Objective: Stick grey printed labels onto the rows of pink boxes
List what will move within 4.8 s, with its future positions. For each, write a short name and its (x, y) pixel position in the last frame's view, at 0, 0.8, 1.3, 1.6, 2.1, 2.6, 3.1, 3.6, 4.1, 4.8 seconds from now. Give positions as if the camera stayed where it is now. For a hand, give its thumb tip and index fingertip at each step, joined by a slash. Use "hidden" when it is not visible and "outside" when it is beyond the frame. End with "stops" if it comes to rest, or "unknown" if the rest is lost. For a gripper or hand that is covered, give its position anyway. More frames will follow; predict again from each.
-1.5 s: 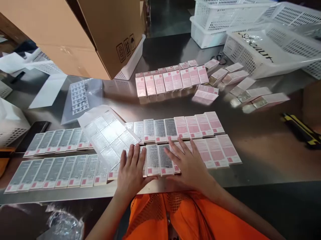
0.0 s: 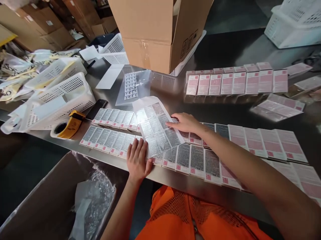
sheet of grey printed labels: (157, 125) (169, 164) (206, 190) (209, 191) (207, 188) (199, 182) (179, 170) (170, 135) (168, 131) (168, 131)
grey printed label: (158, 109) (158, 109) hidden hidden hidden hidden (187, 175) (246, 176) (237, 173) (225, 172)
left hand: (151, 157)/(147, 142) (149, 162)/(135, 136) (210, 175)/(216, 164) (213, 172)/(215, 173) (210, 166)/(211, 169) (224, 157)/(220, 156) (202, 145)/(203, 147) (200, 112)/(203, 109) (247, 181)/(236, 185) (225, 172)/(223, 186)
right hand: (166, 124)/(169, 119) (207, 159)/(219, 128) (221, 182)/(219, 171) (235, 180)/(232, 176) (243, 176)/(244, 176) (230, 171)/(224, 172) (221, 195)/(218, 198) (277, 184)/(288, 183) (274, 175)/(275, 167) (237, 156)/(238, 159)

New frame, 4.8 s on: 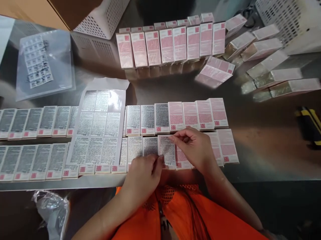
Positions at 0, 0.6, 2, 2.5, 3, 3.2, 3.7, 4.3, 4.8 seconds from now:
sheet of grey printed labels: (99, 125) (99, 125) (99, 125) (99, 125) (99, 125) (99, 125) (99, 125) (98, 128) (80, 194)
left hand: (161, 156)/(159, 171) (160, 155)/(159, 169) (164, 154)/(158, 171) (165, 152)/(159, 170) (168, 152)/(159, 173) (166, 154)/(156, 173) (155, 158)/(144, 169) (84, 92)/(75, 94) unknown
right hand: (171, 136)/(173, 139) (170, 135)/(173, 138) (169, 145)/(176, 128) (171, 145)/(176, 129) (186, 144)/(195, 126) (189, 144)/(199, 126) (187, 138)/(198, 123) (174, 149)/(178, 134) unknown

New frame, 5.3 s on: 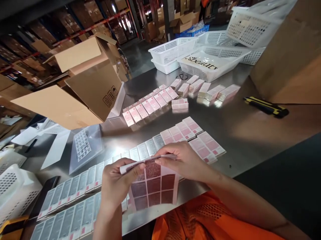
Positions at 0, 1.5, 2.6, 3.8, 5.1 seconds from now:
sheet of grey printed labels: (153, 183) (128, 175) (128, 168) stops
grey printed label: hidden (185, 150) (186, 165) (185, 164) (183, 162)
left hand: (144, 163)/(138, 170) (125, 138)/(119, 139) (182, 165)/(185, 181) (180, 165)/(183, 178) (182, 165)/(186, 178)
right hand: (157, 159)/(155, 160) (186, 149)/(190, 139) (179, 148)/(182, 150) (179, 148)/(181, 149) (180, 156)/(177, 138)

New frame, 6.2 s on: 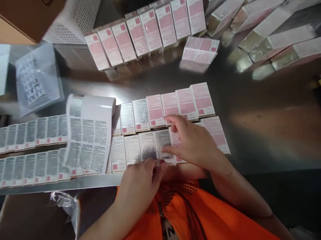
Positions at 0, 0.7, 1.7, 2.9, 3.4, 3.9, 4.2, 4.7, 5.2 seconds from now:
sheet of grey printed labels: (90, 135) (95, 136) (63, 175) (74, 107) (80, 108) stops
grey printed label: (76, 107) (76, 107) (53, 164) (118, 204) (161, 112) stops
left hand: (162, 162)/(154, 176) (60, 106)/(59, 113) unknown
right hand: (167, 147)/(167, 119) (139, 145)/(140, 123) unknown

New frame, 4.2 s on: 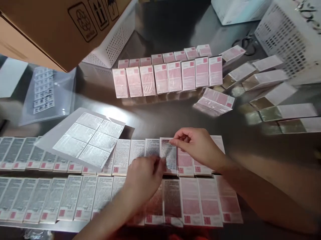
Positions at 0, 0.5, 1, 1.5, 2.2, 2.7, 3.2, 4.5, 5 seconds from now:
left hand: (162, 157)/(159, 173) (163, 157)/(159, 172) (161, 157)/(159, 171) (164, 158)/(159, 174) (168, 154)/(159, 172) (169, 155)/(160, 172) (170, 162)/(156, 180) unknown
right hand: (169, 139)/(174, 142) (169, 138)/(174, 141) (170, 137)/(174, 141) (175, 136)/(178, 124) (169, 147)/(174, 127) (167, 147)/(175, 127) (168, 147)/(174, 126) outside unknown

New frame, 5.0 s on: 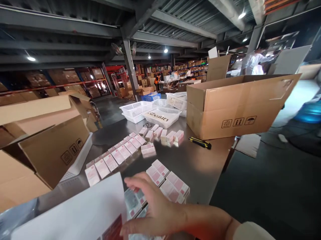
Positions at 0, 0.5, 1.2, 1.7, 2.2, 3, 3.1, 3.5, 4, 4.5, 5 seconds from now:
sheet of grey printed labels: hidden (117, 232) outside outside outside outside outside outside outside outside outside
right hand: outside/(124, 180) (130, 227)/(125, 194) (131, 211)/(130, 201) (127, 222)/(127, 223) (133, 210)/(129, 215) (134, 208)/(126, 208) (135, 207)/(129, 211) (136, 205)/(133, 209) (137, 214)/(136, 214) (140, 213)/(137, 214) (137, 212)/(137, 211)

